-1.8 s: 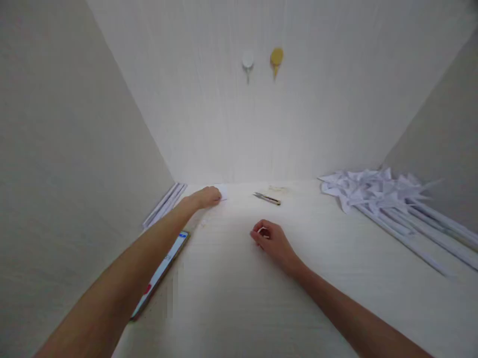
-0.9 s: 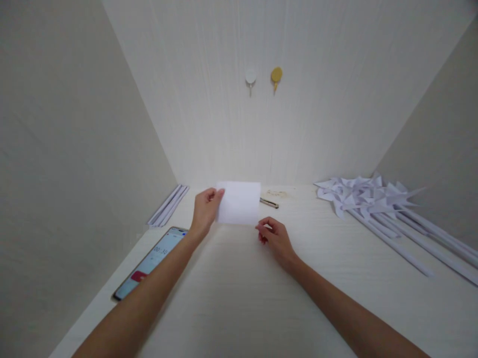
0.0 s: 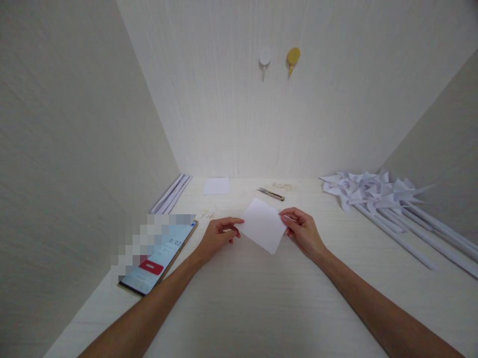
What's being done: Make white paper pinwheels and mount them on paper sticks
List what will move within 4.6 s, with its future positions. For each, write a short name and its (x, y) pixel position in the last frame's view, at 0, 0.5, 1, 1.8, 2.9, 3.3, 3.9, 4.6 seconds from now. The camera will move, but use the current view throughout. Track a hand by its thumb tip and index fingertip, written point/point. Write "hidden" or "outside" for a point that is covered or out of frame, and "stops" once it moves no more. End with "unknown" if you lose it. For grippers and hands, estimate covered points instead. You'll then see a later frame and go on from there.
white square paper sheet: (263, 225) (259, 223) (256, 212) (245, 233) (268, 281) (268, 281) (268, 282) (266, 278)
left hand: (239, 232)/(244, 222) (235, 219)/(238, 224) (235, 217)/(237, 223) (246, 221)/(245, 223) (276, 269)/(273, 259) (277, 269)/(273, 259) (276, 270)/(272, 261) (277, 266)/(273, 255)
right hand: (279, 216)/(281, 216) (277, 222)/(277, 222) (275, 218)/(278, 221) (265, 224)/(265, 232) (265, 238)/(269, 241) (265, 234)/(268, 239) (266, 235)/(268, 241) (263, 235)/(269, 246)

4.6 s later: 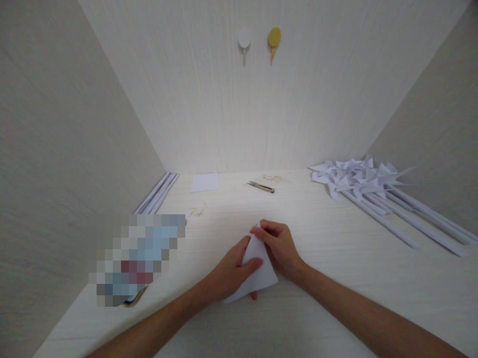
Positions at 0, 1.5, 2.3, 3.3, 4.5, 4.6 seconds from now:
white square paper sheet: (256, 272) (235, 215) (232, 222) (244, 225) (246, 228) (246, 228)
left hand: (266, 259)/(263, 248) (227, 192)/(231, 189) (223, 193)/(225, 199) (245, 196)/(245, 200) (242, 201)/(248, 204) (243, 200)/(248, 205)
right hand: (251, 229)/(258, 240) (255, 224)/(256, 228) (251, 230)/(253, 236) (243, 230)/(244, 221) (247, 234)/(243, 233) (247, 234)/(243, 233)

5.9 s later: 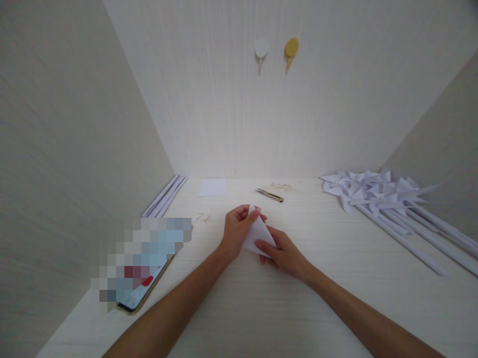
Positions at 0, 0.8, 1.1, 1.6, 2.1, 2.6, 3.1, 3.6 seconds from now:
white square paper sheet: (257, 234) (256, 233) (256, 233) (255, 234) (255, 234) (253, 239) (244, 226) (246, 225)
left hand: (261, 209)/(259, 211) (257, 205)/(258, 210) (254, 204)/(258, 209) (253, 203)/(257, 208) (260, 210)/(260, 214) (257, 212)/(257, 218) (240, 201)/(241, 206) (243, 204)/(250, 206)
right hand: (254, 242)/(255, 243) (256, 244)/(255, 245) (256, 245)/(254, 245) (256, 247)/(255, 246) (254, 246)/(255, 247) (256, 232)/(254, 243) (261, 227)/(262, 244) (266, 225)/(263, 238)

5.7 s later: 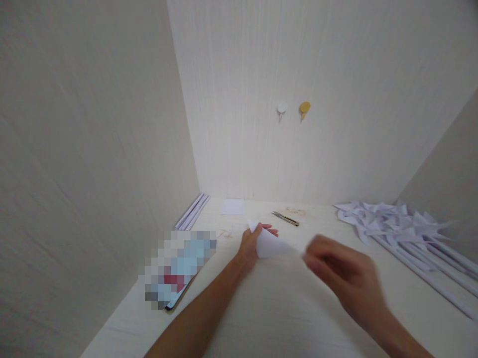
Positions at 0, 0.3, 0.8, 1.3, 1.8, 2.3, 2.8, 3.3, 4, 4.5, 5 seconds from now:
white square paper sheet: (268, 245) (267, 243) (263, 244) (264, 242) (260, 236) (258, 236) (264, 242) (260, 249) (272, 268) (256, 237) (267, 251)
left hand: (263, 222)/(269, 227) (266, 223)/(270, 227) (260, 218)/(261, 222) (270, 229)/(265, 228) (261, 221)/(260, 224) (252, 215)/(257, 223) (268, 229)/(263, 230) (245, 214)/(244, 217) (274, 234)/(270, 245) (250, 217)/(246, 227) (265, 223)/(265, 230)

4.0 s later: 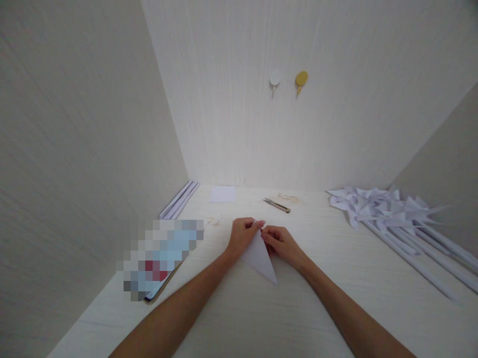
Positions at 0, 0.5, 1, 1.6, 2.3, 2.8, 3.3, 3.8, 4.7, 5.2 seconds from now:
white square paper sheet: (259, 256) (245, 225) (255, 239) (268, 222) (267, 215) (277, 220) (265, 217) (263, 220) (267, 219) (259, 211)
left hand: (263, 221)/(259, 233) (238, 205)/(234, 215) (254, 210)/(254, 217) (262, 219)/(260, 229) (259, 219)/(258, 225) (274, 235)/(268, 238) (252, 211)/(248, 216) (258, 216)/(257, 222) (255, 227)/(253, 223) (246, 211)/(246, 215)
right hand: (259, 235)/(265, 243) (262, 233)/(266, 239) (261, 231)/(264, 240) (274, 219)/(272, 228) (273, 219)/(273, 225) (261, 227)/(263, 208) (269, 224)/(267, 223) (268, 223)/(269, 230) (269, 228)/(274, 205) (270, 227)/(270, 217)

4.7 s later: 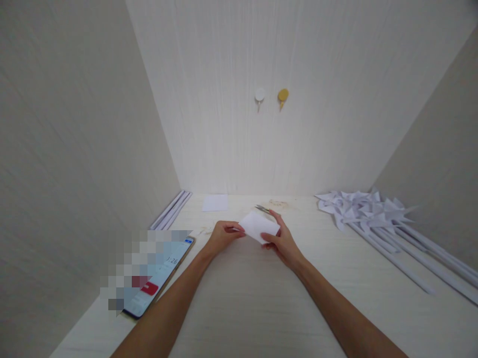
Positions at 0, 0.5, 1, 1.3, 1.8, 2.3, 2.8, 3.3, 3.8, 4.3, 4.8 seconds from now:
white square paper sheet: (258, 226) (250, 219) (253, 219) (256, 220) (255, 224) (258, 223) (264, 217) (272, 215) (264, 223) (251, 230) (249, 232)
left hand: (247, 235)/(244, 231) (237, 219)/(238, 224) (242, 226)/(238, 228) (245, 227)/(242, 229) (254, 225)/(251, 231) (254, 224)/(252, 232) (261, 227)/(248, 221) (260, 229)/(257, 232) (252, 218)/(250, 217) (256, 211)/(256, 216) (252, 211)/(252, 210)
right hand: (260, 235)/(265, 212) (261, 234)/(261, 224) (267, 223)/(270, 229) (270, 222)/(273, 228) (266, 225)/(273, 220) (255, 232)/(255, 227) (263, 225)/(263, 221) (271, 221)/(272, 218) (267, 223)/(264, 219) (255, 236)/(250, 226) (254, 236)/(248, 228)

